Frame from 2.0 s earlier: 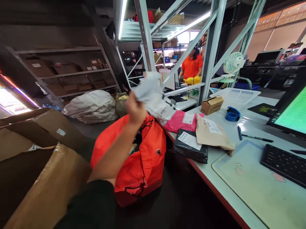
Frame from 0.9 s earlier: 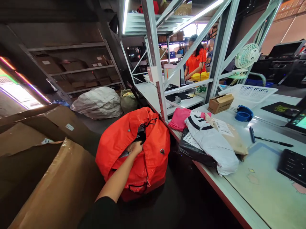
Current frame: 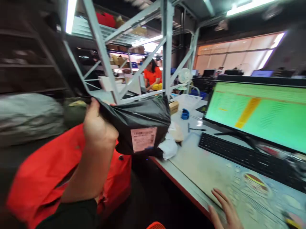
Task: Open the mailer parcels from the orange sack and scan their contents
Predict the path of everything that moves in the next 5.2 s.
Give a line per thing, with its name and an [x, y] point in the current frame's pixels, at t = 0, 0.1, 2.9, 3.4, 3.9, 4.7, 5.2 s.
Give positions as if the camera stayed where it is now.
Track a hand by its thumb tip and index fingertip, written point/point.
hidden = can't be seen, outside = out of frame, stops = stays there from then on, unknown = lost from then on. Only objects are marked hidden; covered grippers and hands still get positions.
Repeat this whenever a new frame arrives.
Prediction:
dark gray plastic mailer: [139, 126] [177, 139] hidden [204, 186] [204, 188] [193, 185] [200, 181]
black and yellow utility knife: [293, 222] [293, 222] [293, 222] [298, 225] hidden hidden outside
left hand: [94, 96]/[102, 103] [143, 102]/[149, 111] unknown

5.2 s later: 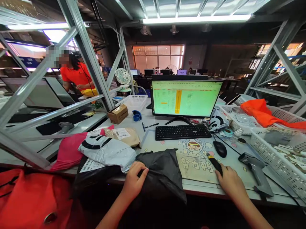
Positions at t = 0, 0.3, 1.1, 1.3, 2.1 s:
dark gray plastic mailer: [162, 173] [168, 169] [167, 173] [172, 170] [168, 175]
black and yellow utility knife: [217, 165] [210, 169] [220, 155] [209, 159] [215, 162]
left hand: [149, 168]/[147, 173] [157, 168]/[156, 169] [155, 173]/[153, 181] [164, 173]/[160, 171] [138, 143]/[139, 145]
right hand: [217, 168]/[220, 164] [212, 175]/[208, 165] [220, 158]/[219, 153] [212, 161]/[211, 156] [195, 200]/[199, 212]

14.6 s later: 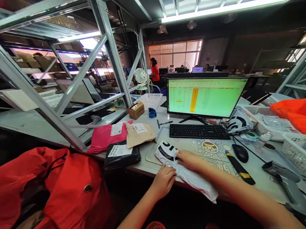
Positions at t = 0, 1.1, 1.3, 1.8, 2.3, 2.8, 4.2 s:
white mailer with black logo: [185, 170] [174, 167] [178, 185] [175, 186] [181, 185] [185, 183] [185, 170]
left hand: [174, 178]/[178, 177] [168, 184]/[168, 188] [164, 172]/[163, 179] [172, 170]/[172, 172] [170, 174]/[168, 181] [177, 181]/[174, 186] [167, 153]/[169, 152]
right hand: [178, 163]/[177, 160] [183, 157]/[184, 159] [181, 157]/[183, 161] [177, 166]/[179, 167] [180, 167]/[181, 169] [183, 158]/[185, 163] [183, 157]/[178, 150]

